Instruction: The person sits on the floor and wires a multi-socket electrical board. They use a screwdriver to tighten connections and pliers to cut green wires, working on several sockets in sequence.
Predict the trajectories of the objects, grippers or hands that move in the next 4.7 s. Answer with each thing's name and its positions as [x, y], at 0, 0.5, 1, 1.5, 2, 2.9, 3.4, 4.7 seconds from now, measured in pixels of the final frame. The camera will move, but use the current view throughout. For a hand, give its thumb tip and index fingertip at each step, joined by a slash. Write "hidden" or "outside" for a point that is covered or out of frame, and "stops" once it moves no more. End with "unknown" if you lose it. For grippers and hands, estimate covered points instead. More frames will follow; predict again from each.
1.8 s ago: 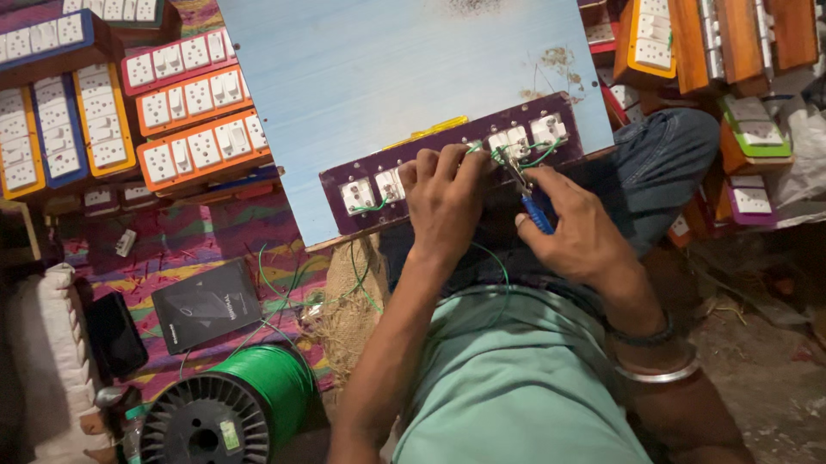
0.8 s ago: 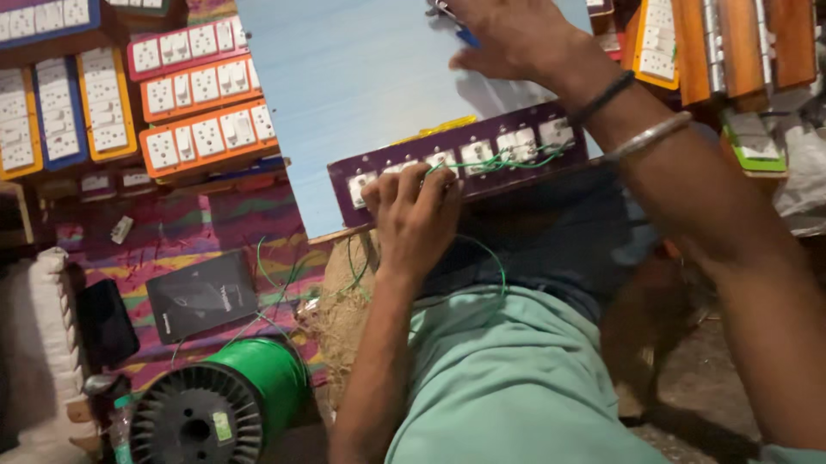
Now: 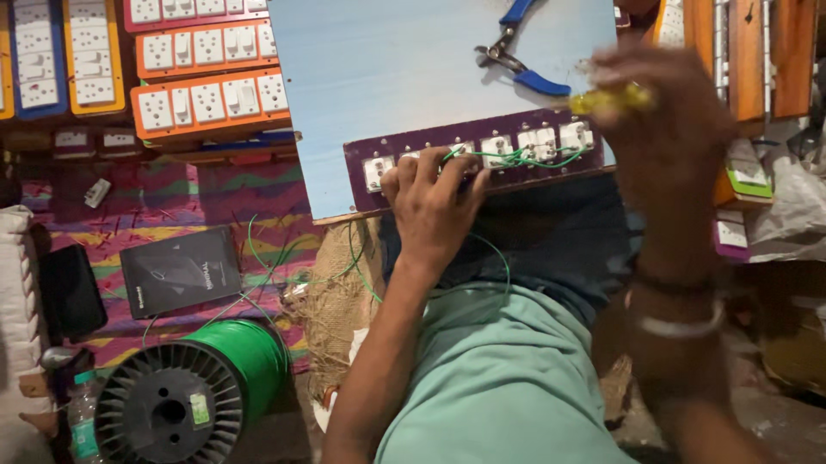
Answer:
yellow screwdriver: [604, 101] [526, 172] [513, 169] [539, 172] [571, 175] [534, 192] [523, 202] [509, 173]
left hand: [482, 172]/[467, 162] [477, 168]/[466, 161] [476, 168]/[466, 163] [474, 166]/[466, 159] [484, 181]/[478, 166] [451, 170]/[455, 148] [446, 167]/[454, 149] [438, 181]/[451, 160]
right hand: [583, 99]/[598, 76] [527, 174]/[557, 162] [502, 172]/[543, 157] [497, 183]/[478, 166] [529, 212]/[538, 182] [498, 185]/[504, 163] [497, 188]/[496, 168] [495, 163]/[492, 154]

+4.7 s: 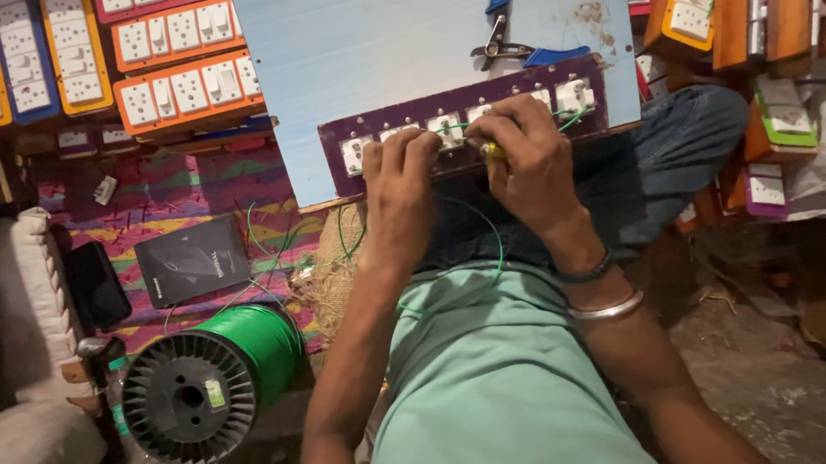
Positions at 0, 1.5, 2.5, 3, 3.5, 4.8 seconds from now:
yellow screwdriver: [490, 150] [488, 145] [514, 128] [505, 135] [486, 137] [441, 158]
green wire: [452, 128] [457, 124] [472, 121] [470, 124] [469, 126] [463, 138]
left hand: [425, 161]/[435, 139] [438, 148]/[445, 132] [461, 140]/[451, 127] [461, 140]/[455, 129] [456, 142]/[454, 128] [454, 152]/[453, 143]
right hand: [483, 138]/[478, 128] [478, 133]/[474, 120] [499, 130]/[530, 98] [482, 129]/[501, 114] [468, 140]/[477, 123] [468, 145]/[425, 93]

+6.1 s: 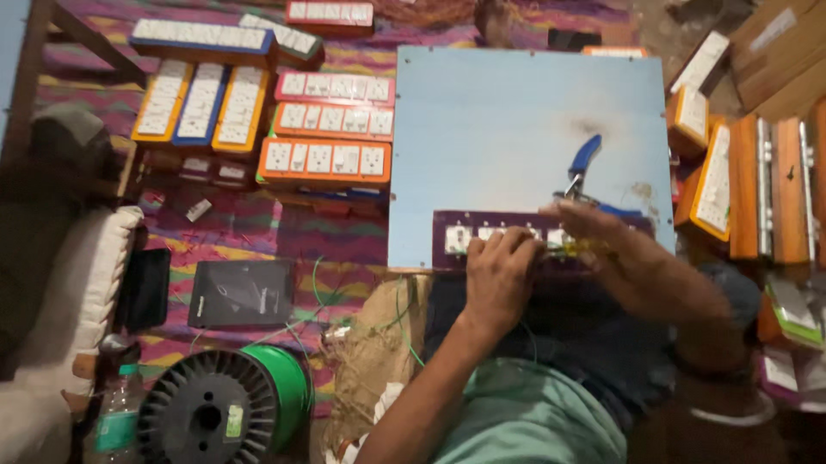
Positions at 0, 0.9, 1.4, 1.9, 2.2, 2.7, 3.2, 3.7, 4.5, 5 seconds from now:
yellow screwdriver: [574, 247] [569, 248] [637, 236] [606, 250] [602, 245] [609, 240] [591, 241] [606, 240] [580, 238] [586, 238]
green wire: [550, 251] [544, 259] [563, 246] [553, 245] [555, 246] [557, 244] [555, 245] [557, 243] [553, 246] [513, 260]
left hand: [542, 253]/[540, 247] [544, 255]/[543, 242] [555, 263]/[546, 246] [548, 255]/[538, 243] [551, 254]/[539, 244] [548, 256]/[541, 242] [546, 256]/[542, 242] [549, 255]/[541, 242] [546, 254]/[545, 241] [493, 271]/[491, 262]
right hand: [586, 258]/[564, 208] [563, 270]/[545, 210] [633, 240]/[666, 195] [612, 274]/[658, 216] [612, 266]/[648, 205] [615, 258]/[659, 200] [592, 259]/[592, 203] [618, 260]/[636, 200] [576, 252]/[570, 216] [573, 255]/[569, 225]

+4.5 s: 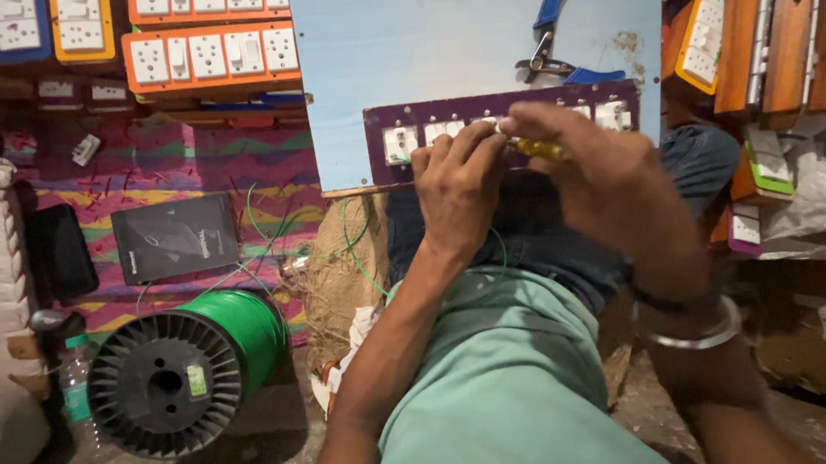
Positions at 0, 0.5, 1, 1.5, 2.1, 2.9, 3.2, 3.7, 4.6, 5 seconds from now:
blue-handled wire cutting pliers: [552, 55] [552, 55] [552, 55] [559, 4] [462, 221] [459, 237] [469, 243] [547, 198] [623, 179] [665, 170]
yellow screwdriver: [536, 147] [536, 147] [515, 65] [485, 93] stops
green wire: [508, 142] [461, 169] [443, 159] [426, 162] [422, 163] [422, 180] [428, 187] [428, 170] [518, 124] [534, 116]
left hand: [501, 154]/[498, 138] [438, 186]/[434, 176] [399, 175]/[415, 156] [398, 173]/[400, 154] [402, 172]/[398, 156] [397, 200]/[405, 174] [423, 215]/[426, 195] [360, 165]/[337, 169] [509, 112]/[509, 87] [523, 122]/[522, 107]
right hand: [535, 152]/[525, 104] [532, 157]/[525, 118] [542, 38]/[543, 14] [557, 64]/outside [460, 248]/[437, 204] [451, 250]/[445, 182] [460, 255]/[450, 191] [504, 221]/[511, 168] [541, 188]/[565, 118] [542, 187]/[557, 120]

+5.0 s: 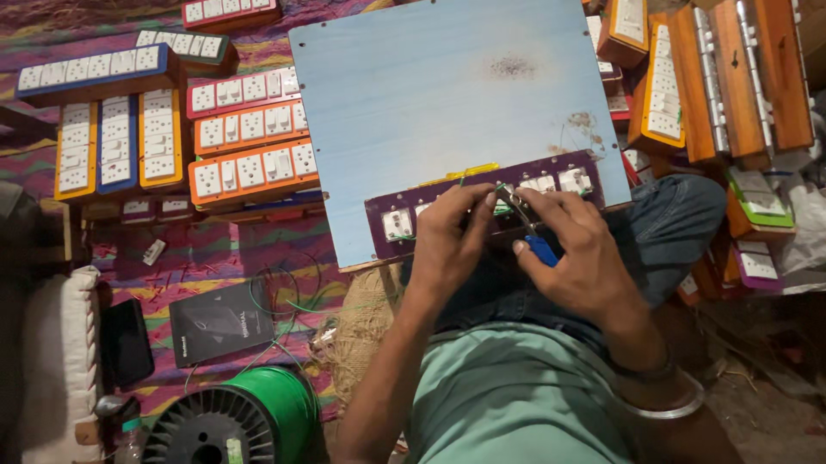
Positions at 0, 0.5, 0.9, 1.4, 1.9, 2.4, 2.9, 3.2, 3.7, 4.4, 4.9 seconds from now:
blue-handled wire cutting pliers: [530, 232] [526, 249] [536, 86] [448, 133] stops
yellow screwdriver: [466, 173] [466, 173] [466, 173] [446, 177] [504, 142] [452, 214] [451, 236] hidden hidden hidden hidden
green wire: [501, 191] [498, 206] [451, 217] [412, 233] [402, 232] [421, 233] [418, 225] [413, 231] [410, 232] [412, 234] [413, 244]
left hand: [492, 196]/[491, 185] [508, 217]/[479, 221] [479, 222]/[444, 204] [408, 237]/[399, 224] [418, 229]/[391, 229] [417, 228]/[399, 231] [404, 222]/[390, 223] [392, 229]/[371, 225] [391, 227]/[373, 226] [405, 243]/[399, 226] [402, 241]/[392, 231]
right hand: [521, 247]/[521, 191] [521, 260]/[530, 230] [527, 113]/[555, 67] [459, 175]/[459, 167] [501, 130]/[520, 121] [439, 217]/[442, 201] [434, 225]/[431, 215] [434, 230]/[432, 225] [430, 237]/[427, 229] [429, 237]/[424, 230] [422, 239]/[414, 222]

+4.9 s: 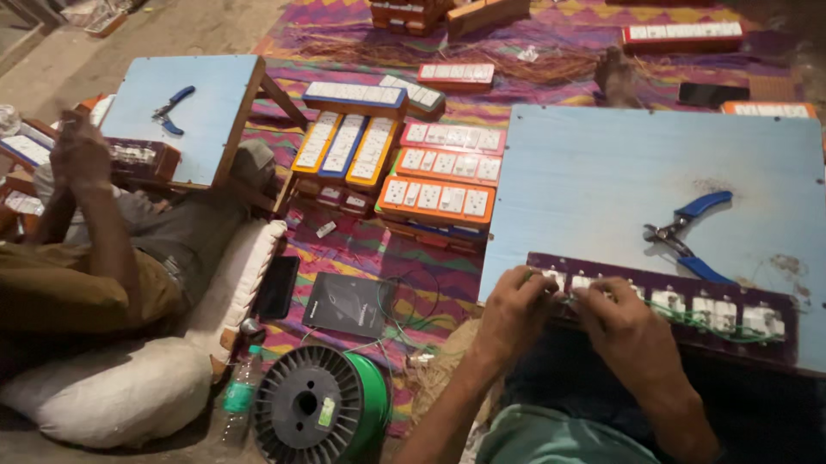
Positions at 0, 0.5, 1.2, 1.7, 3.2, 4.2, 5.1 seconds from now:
yellow screwdriver: hidden [620, 325] hidden hidden hidden [605, 287] [603, 258]
green wire: [565, 300] [578, 293] [570, 292] [569, 287] [568, 285] [578, 292] [581, 291]
left hand: [555, 293]/[551, 281] [526, 318]/[555, 264] [557, 298]/[552, 296] [565, 297]/[558, 261] [572, 288]/[569, 266] [569, 295]/[567, 278] [565, 289]/[567, 278]
right hand: [576, 300]/[575, 281] [564, 330]/[569, 310] [604, 287]/[600, 282] [606, 284]/[596, 273] [595, 284]/[585, 278] [583, 299]/[587, 265] [612, 268]/[634, 252]

